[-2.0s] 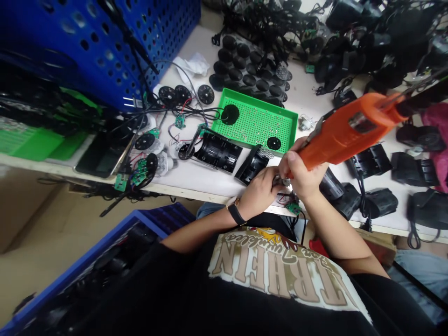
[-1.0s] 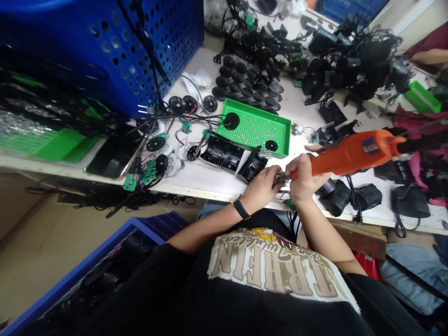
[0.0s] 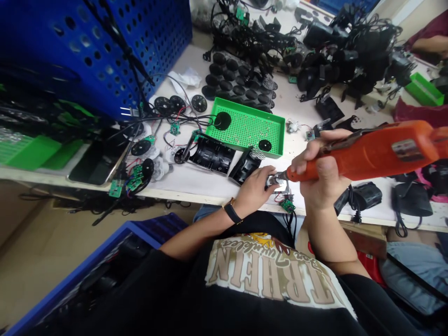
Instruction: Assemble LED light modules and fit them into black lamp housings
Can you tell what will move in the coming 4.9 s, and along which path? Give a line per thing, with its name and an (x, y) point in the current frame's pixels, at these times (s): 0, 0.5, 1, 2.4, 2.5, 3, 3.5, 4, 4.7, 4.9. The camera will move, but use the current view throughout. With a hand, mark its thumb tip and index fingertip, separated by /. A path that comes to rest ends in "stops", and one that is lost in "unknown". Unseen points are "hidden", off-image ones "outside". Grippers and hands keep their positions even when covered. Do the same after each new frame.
orange electric screwdriver: (367, 155) (330, 143) (296, 124) (330, 133) (348, 121) (345, 145) (315, 120) (283, 118) (391, 169) (399, 177)
left hand: (279, 185)/(276, 170) (279, 184)/(275, 171) (279, 185)/(274, 172) (281, 188)/(278, 180) (280, 188)/(278, 179) (279, 187)/(278, 178) (280, 186)/(278, 177) (281, 186)/(279, 178) (282, 192)/(281, 185) (278, 188)/(281, 188)
right hand: (318, 160)/(319, 139) (287, 146)/(290, 139) (259, 133)/(269, 142) (311, 130)/(309, 124) (325, 130)/(313, 127) (310, 159)/(298, 149) (279, 144)/(278, 154) (256, 147)/(267, 157) (368, 167)/(334, 159) (390, 177)/(347, 162)

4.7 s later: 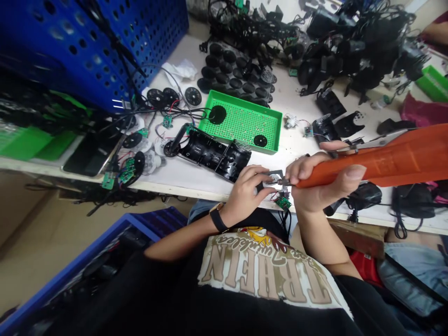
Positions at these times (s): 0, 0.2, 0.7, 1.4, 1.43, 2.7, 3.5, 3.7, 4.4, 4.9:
orange electric screwdriver: (378, 166) (385, 175) (391, 186) (365, 100) (363, 96) (329, 63) (303, 76) (337, 62) (355, 149) (360, 158)
left hand: (274, 189)/(273, 182) (270, 185)/(273, 185) (257, 182)/(266, 189) (200, 214)/(206, 209) (208, 211)/(213, 206) (235, 191)/(240, 192) (232, 194)/(238, 189) (230, 188)/(237, 186) (257, 180)/(257, 182) (260, 181)/(259, 184)
right hand: (354, 163)/(321, 155) (375, 174)/(334, 158) (443, 193)/(356, 167) (332, 112)/(326, 105) (336, 111)/(325, 101) (337, 64)/(301, 73) (275, 70)/(282, 83) (299, 57)/(302, 73) (336, 133)/(320, 138) (336, 145)/(322, 147)

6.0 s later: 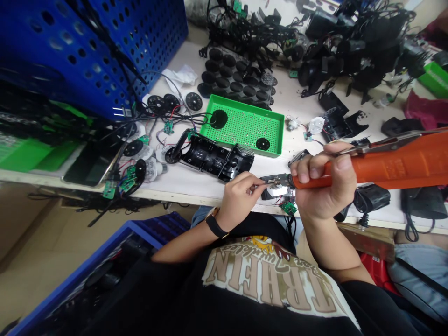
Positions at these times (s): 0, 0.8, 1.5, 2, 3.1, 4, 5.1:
orange electric screwdriver: (378, 165) (350, 156) (347, 154) (348, 159) (354, 161) (358, 171) (354, 170)
left hand: (268, 185)/(264, 187) (271, 192)/(271, 181) (271, 194)/(269, 179) (270, 192)/(270, 182) (271, 191)/(270, 185) (272, 192)/(267, 173) (270, 190)/(268, 175)
right hand: (338, 158)/(332, 151) (283, 162)/(287, 156) (283, 158)/(288, 154) (280, 163)/(285, 158) (291, 160)/(297, 155) (298, 163)/(304, 158) (296, 163)/(302, 159)

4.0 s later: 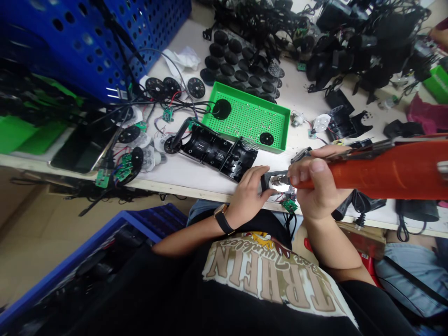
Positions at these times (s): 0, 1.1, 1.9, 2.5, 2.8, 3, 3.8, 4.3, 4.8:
orange electric screwdriver: (378, 172) (374, 171) (378, 179) (369, 162) (368, 170) (367, 170) (371, 155) (346, 130) (420, 121)
crumpled white tissue: (183, 60) (183, 60) (183, 60) (183, 60) (183, 60) (183, 60) (183, 60) (183, 60) (220, 92)
left hand: (274, 189)/(271, 169) (272, 187)/(271, 170) (272, 183)/(273, 184) (273, 189)/(272, 175) (273, 188)/(274, 181) (273, 188)/(273, 180) (260, 184)/(263, 182) (159, 104)/(165, 108) unknown
right hand: (312, 160)/(318, 155) (309, 160)/(314, 156) (324, 166)/(323, 162) (302, 158)/(307, 154) (309, 158)/(311, 156) (310, 157)/(314, 156) (344, 140)/(345, 139) (310, 122)/(324, 112) (361, 111)/(363, 108)

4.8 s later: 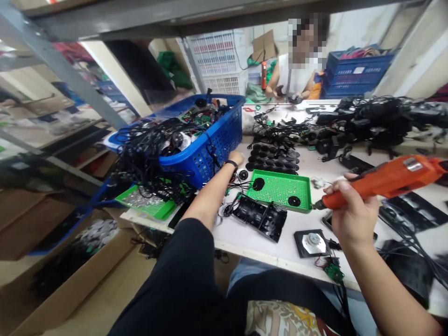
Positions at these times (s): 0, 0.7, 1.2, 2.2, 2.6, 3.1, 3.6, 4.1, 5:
orange electric screwdriver: (382, 182) (387, 166) (408, 173) outside outside (405, 217) (382, 225) (380, 225) (350, 214)
crumpled white tissue: (259, 179) (305, 213) (298, 216) (264, 171) (233, 161) stops
right hand: (337, 181)/(345, 177) (358, 169)/(351, 165) (374, 177)/(362, 177) (395, 200)/(388, 193) (409, 194)/(392, 185) (373, 217)/(360, 203) (365, 224)/(354, 211) (363, 224)/(353, 211) (316, 221)/(314, 208)

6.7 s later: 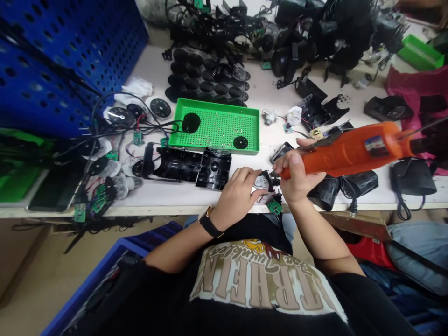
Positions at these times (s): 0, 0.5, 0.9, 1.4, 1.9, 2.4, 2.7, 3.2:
orange electric screwdriver: (346, 153) (340, 143) (322, 124) (270, 72) stops
LED module with wired circuit board: (261, 184) (263, 183) (246, 186) (240, 190) stops
left hand: (266, 189)/(263, 172) (264, 183)/(263, 176) (248, 190)/(245, 178) (241, 187)/(238, 165) (235, 181)/(237, 167) (237, 185)/(237, 166) (239, 191)/(237, 168) (238, 184)/(238, 168)
right hand: (291, 155)/(297, 146) (279, 153)/(273, 152) (273, 150)/(269, 139) (238, 209)/(246, 183) (236, 206)/(244, 181) (241, 201)/(248, 178) (242, 201)/(248, 179) (243, 204)/(250, 184)

